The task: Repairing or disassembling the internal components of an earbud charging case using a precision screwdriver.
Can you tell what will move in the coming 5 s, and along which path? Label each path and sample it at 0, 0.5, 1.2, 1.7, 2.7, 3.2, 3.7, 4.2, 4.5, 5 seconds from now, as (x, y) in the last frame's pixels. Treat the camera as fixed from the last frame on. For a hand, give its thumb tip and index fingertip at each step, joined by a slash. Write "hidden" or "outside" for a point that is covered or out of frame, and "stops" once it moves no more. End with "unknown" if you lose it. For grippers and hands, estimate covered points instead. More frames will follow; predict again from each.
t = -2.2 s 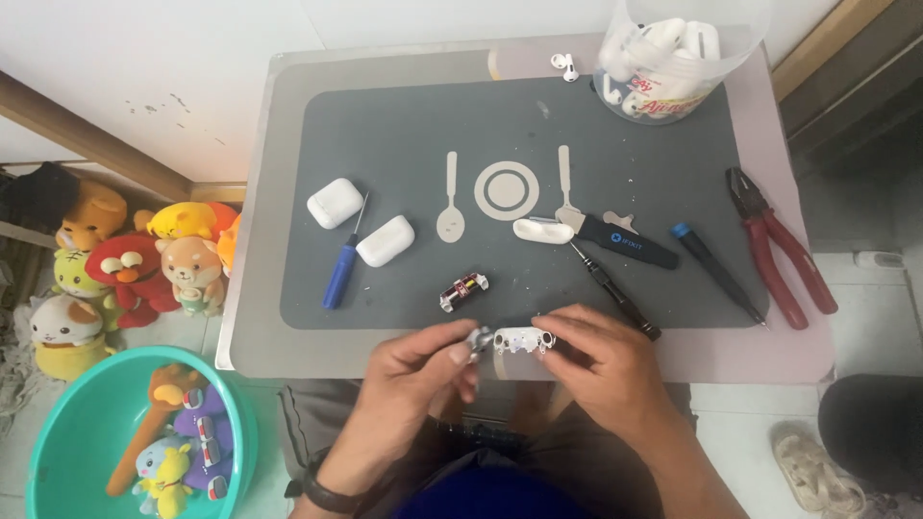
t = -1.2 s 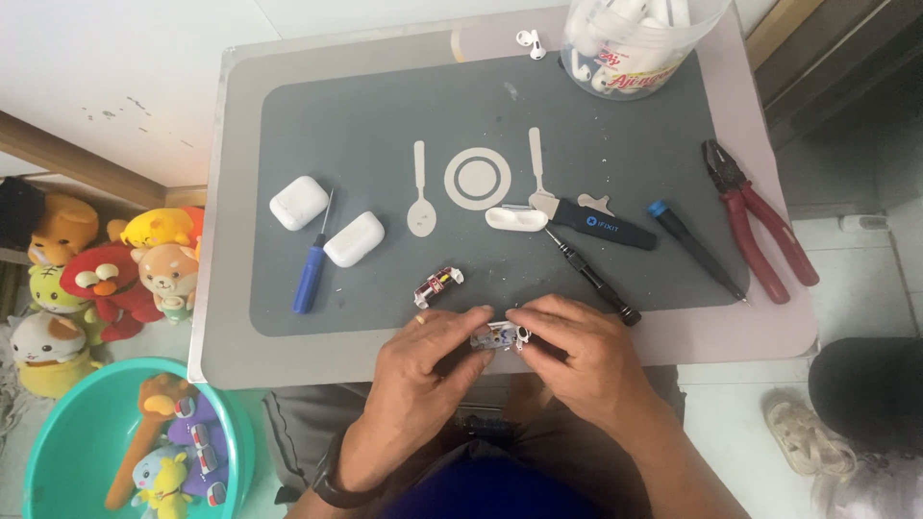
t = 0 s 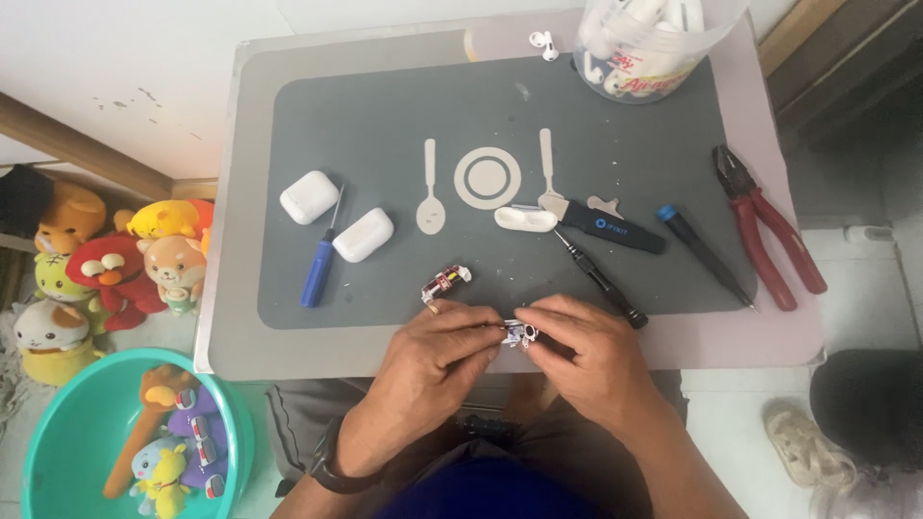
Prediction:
white earbud case inner frame with circuit board: (515, 333) (510, 335) (507, 334) (509, 336) (504, 333) (501, 319) (502, 318) (506, 322) stops
battery assembly with red and orange wiring and white ends: (446, 283) (446, 283) (446, 283) (446, 283) (446, 283) (447, 283) (467, 295) (498, 310) stops
left hand: (498, 348)/(507, 330) (501, 350)/(503, 319) (496, 348)/(491, 327) (499, 345)/(497, 328) (473, 351)/(464, 313) (435, 305)/(435, 285) (452, 320)/(451, 297) (475, 326)/(479, 312) (476, 321)/(482, 307) (482, 318)/(486, 302)
right hand: (530, 335)/(520, 315) (534, 337)/(518, 315) (521, 340)/(518, 317) (525, 338)/(523, 326) (526, 337)/(520, 322) (526, 325)/(520, 310) (524, 329)/(518, 308) (527, 330)/(522, 305) (530, 327)/(524, 299) (534, 326)/(529, 277)

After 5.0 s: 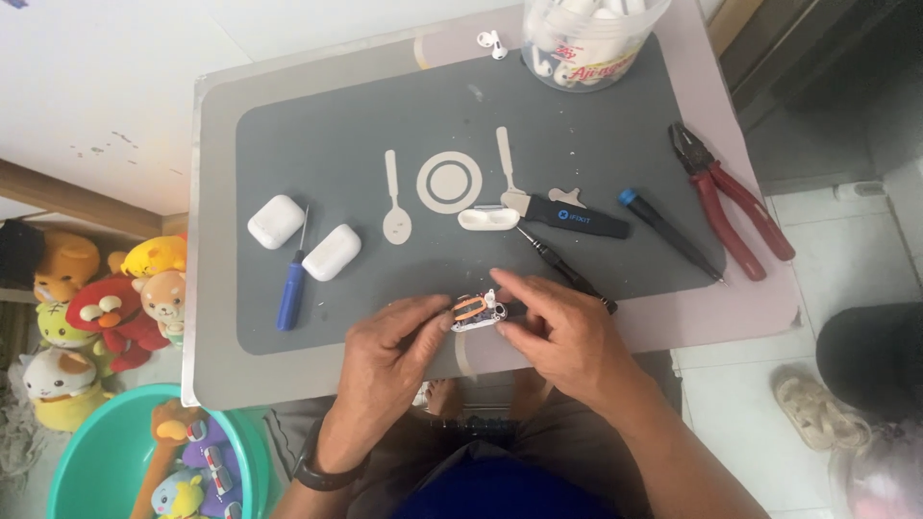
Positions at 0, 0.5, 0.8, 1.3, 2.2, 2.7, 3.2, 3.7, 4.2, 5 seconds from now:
battery assembly with red and orange wiring and white ends: (472, 307) (483, 303) (485, 305) (486, 303) (495, 280) (498, 271) (475, 282) (484, 301) stops
left hand: (448, 321)/(453, 304) (459, 322)/(461, 304) (460, 320)/(464, 305) (453, 316)/(459, 299) (471, 284)/(470, 251) (499, 297)/(485, 248) (468, 307)/(470, 268) (467, 316)/(492, 306) (471, 323)/(486, 296) (476, 330)/(471, 283)
right hand: (507, 322)/(493, 274) (507, 320)/(496, 280) (508, 317)/(497, 282) (508, 311)/(501, 281) (520, 300)/(513, 277) (500, 305)/(491, 283) (491, 315)/(485, 285) (500, 302)/(491, 272) (506, 306)/(496, 275) (507, 322)/(506, 276)

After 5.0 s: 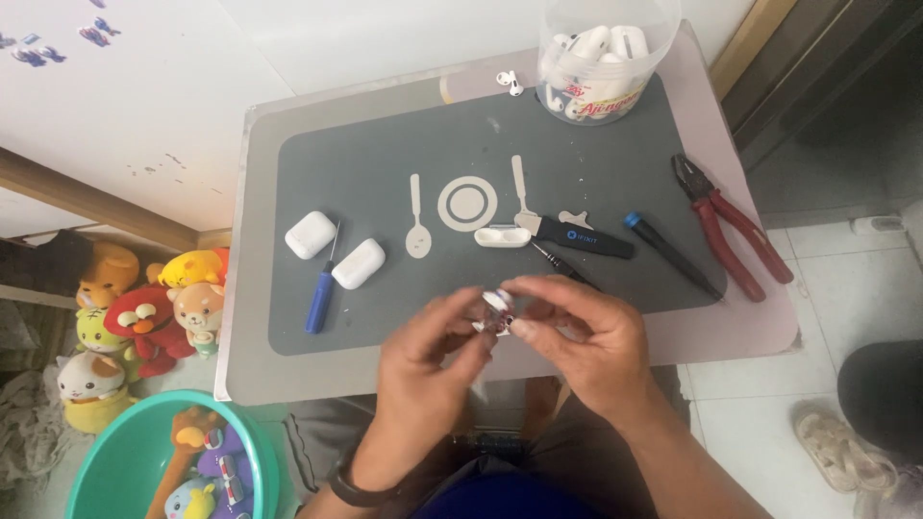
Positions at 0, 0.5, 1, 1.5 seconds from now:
left hand: (486, 338)/(483, 294) (498, 332)/(480, 284) (479, 340)/(466, 281) (472, 327)/(477, 315)
right hand: (515, 331)/(514, 289) (502, 328)/(498, 303) (506, 318)/(496, 300) (510, 323)/(505, 292)

